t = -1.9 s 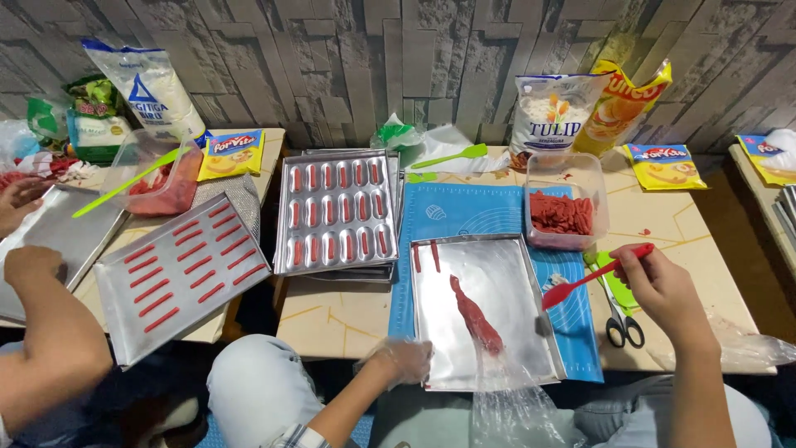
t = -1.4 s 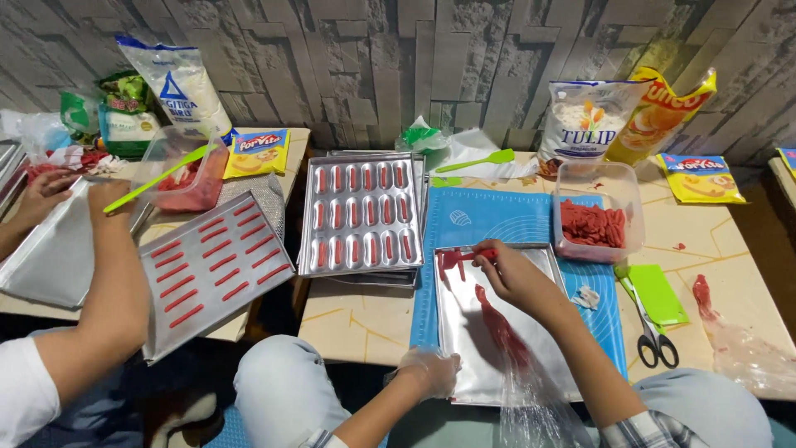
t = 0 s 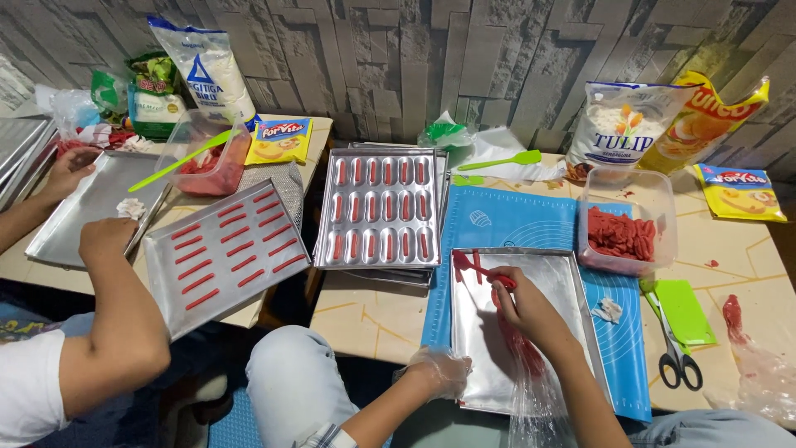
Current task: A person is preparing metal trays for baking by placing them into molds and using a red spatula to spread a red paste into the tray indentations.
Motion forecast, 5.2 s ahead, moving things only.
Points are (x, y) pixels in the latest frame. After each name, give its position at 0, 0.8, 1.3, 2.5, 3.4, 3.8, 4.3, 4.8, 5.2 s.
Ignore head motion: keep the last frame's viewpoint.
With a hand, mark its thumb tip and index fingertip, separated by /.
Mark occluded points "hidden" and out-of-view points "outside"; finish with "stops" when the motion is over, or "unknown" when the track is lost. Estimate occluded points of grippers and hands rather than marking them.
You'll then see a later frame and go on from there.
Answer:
red silicone spatula: (488, 273) (493, 267) (494, 267) (495, 284) (507, 284) (507, 296) (510, 297) (508, 299) (552, 278)
right hand: (497, 288)/(496, 276) (507, 281)/(506, 271) (509, 286)/(504, 273) (511, 285)/(509, 288) (517, 292)/(517, 285) (525, 314)/(515, 298) (523, 312)/(518, 298) (517, 311)/(510, 296) (568, 286)/(562, 275)

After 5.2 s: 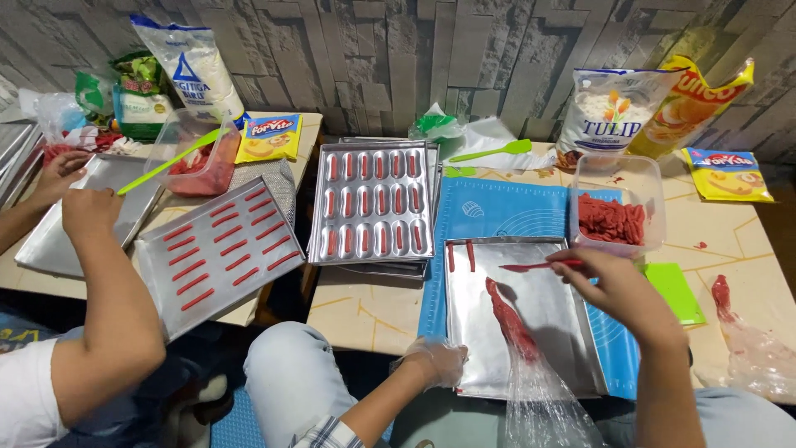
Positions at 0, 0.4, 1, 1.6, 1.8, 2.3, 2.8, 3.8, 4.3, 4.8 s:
red silicone spatula: (544, 265) (607, 294) (565, 311) (554, 310) (547, 311) (557, 298) (537, 299) (498, 303) (506, 295) (499, 300)
flat metal baking tray: (519, 316) (516, 312) (504, 300) (504, 294) stops
clear piping bag filled with red paste: (521, 341) (521, 341) (505, 333) (495, 324) (495, 324) (492, 327) (487, 321) (487, 325) stops
left hand: (454, 366)/(452, 363) (446, 349)/(443, 349) (501, 379)/(507, 352) (472, 347)/(480, 332) (482, 356)/(497, 341) (461, 344)/(478, 342) (482, 371)/(485, 332) (474, 362)/(479, 350) stops
right hand: (559, 272)/(553, 262) (638, 309)/(632, 297) (586, 334)/(591, 313) (564, 333)/(561, 304) (557, 329)/(556, 307) (568, 311)/(566, 300) (536, 305)/(540, 293) (500, 314)/(504, 306) (507, 304)/(513, 297) (501, 309)/(507, 302)

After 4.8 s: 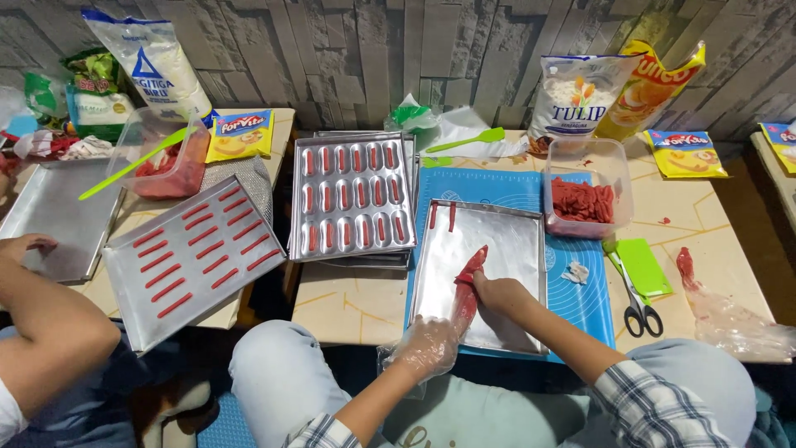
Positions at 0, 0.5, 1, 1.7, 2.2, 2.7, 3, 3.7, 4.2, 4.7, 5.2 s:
red silicone spatula: (475, 281) (471, 275) (470, 269) (482, 288) (479, 273) (477, 279) (478, 268) (475, 276) (474, 271) (475, 269) (478, 263)
left hand: (449, 341)/(454, 333) (459, 348)/(463, 338) (458, 355)/(464, 343) (454, 350)/(459, 342) (451, 350)/(458, 340) (452, 351)/(458, 343) (452, 351)/(458, 340) (451, 351)/(457, 343) (452, 349)/(457, 343) (457, 351)/(460, 345) (456, 353)/(461, 350)
right hand: (478, 290)/(484, 283) (475, 284)/(481, 272) (472, 275)/(479, 261) (484, 297)/(492, 292) (486, 285)/(490, 271) (479, 291)/(483, 274) (478, 280)/(489, 272) (474, 282)/(483, 270) (478, 282)/(485, 269) (482, 285)/(486, 268) (482, 277)/(489, 264)

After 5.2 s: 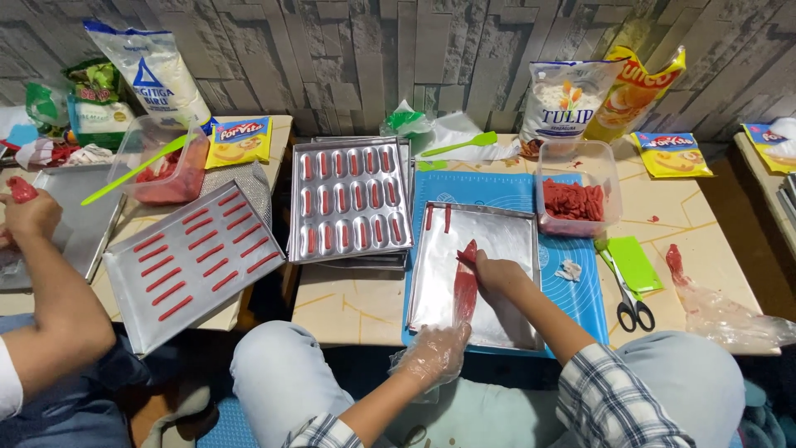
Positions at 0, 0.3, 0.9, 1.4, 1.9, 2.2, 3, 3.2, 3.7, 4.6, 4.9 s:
red silicone spatula: (474, 261) (534, 255) (602, 258) (610, 278) stops
flat metal baking tray: (476, 274) (476, 274) (475, 275) (496, 279) (498, 285) stops
clear piping bag filled with red paste: (464, 301) (484, 303) (514, 306) (514, 306) (526, 318) (523, 314) (490, 279) (495, 273) (458, 228) (456, 237) (456, 238)
left hand: (454, 347)/(458, 343) (483, 359)/(476, 332) (422, 317)/(424, 307) (444, 342)/(443, 337) (456, 357)/(452, 362) (472, 364)/(465, 366) (447, 339)/(452, 335) (448, 338)/(454, 332) (449, 340)/(454, 332) (448, 346)/(450, 336) (450, 349)/(450, 336)
right hand: (478, 275)/(485, 262) (542, 268)/(547, 262) (599, 264)/(601, 256) (538, 268)/(543, 264) (495, 286)/(500, 285) (495, 268)/(489, 275) (473, 258)/(472, 264) (471, 250)/(479, 261) (457, 239)/(472, 249) stops

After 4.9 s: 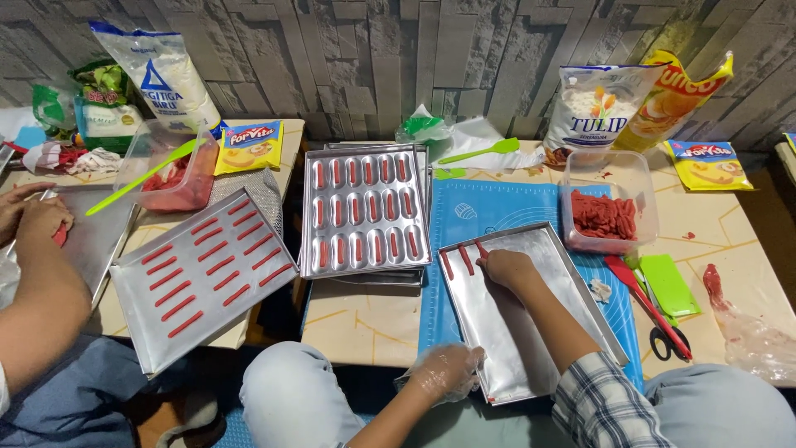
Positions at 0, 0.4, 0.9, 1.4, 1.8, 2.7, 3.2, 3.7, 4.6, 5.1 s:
clear piping bag filled with red paste: (490, 273) (492, 274) (493, 275) (492, 276) (493, 277) (495, 282) (497, 284) (499, 287) (497, 286) (555, 315)
right hand: (480, 258)/(495, 272) (481, 259)/(496, 272) (483, 262)/(498, 273) (484, 263)/(499, 275) (485, 265)/(500, 276) (488, 269)/(501, 279) (489, 272)/(503, 282) (490, 277)/(505, 287) (493, 280)/(508, 288) (518, 288)/(523, 285)

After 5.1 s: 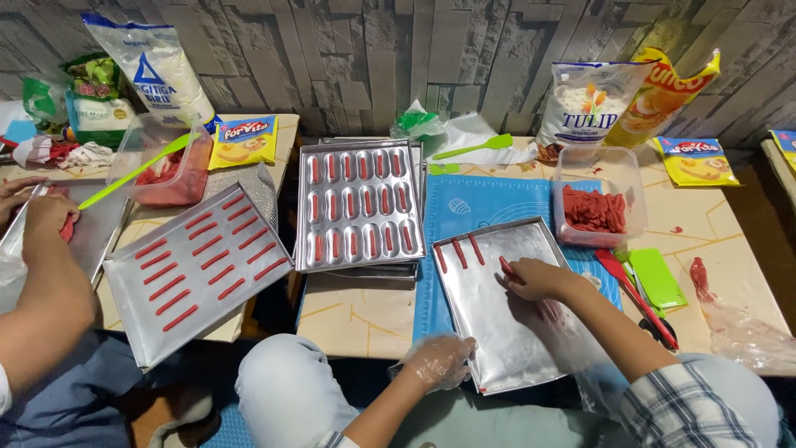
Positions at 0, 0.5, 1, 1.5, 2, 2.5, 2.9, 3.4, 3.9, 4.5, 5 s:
clear piping bag filled with red paste: (547, 309) (560, 342) (536, 347) (538, 344) (513, 341) (503, 331) stops
green plastic dough scraper: (657, 277) (657, 277) (657, 277) (657, 277) (665, 279) (658, 285) (658, 287) (669, 318) (678, 338) (675, 307) (783, 245)
left hand: (463, 370)/(464, 357) (452, 343)/(454, 339) (448, 332)/(446, 326) (493, 389)/(534, 386) (478, 364)/(478, 357) (482, 387)/(491, 348) (483, 383)/(493, 349) (483, 382)/(492, 348) (479, 379)/(494, 348) stops
right hand: (511, 283)/(517, 280) (543, 309)/(552, 308) (609, 294)/(607, 289) (663, 293)/(692, 272) (662, 302)/(712, 276) (653, 306)/(686, 298) (648, 302)/(662, 273) (666, 338)/(647, 292) (706, 387)/(660, 321) (687, 325)/(682, 300) outside/(778, 214)

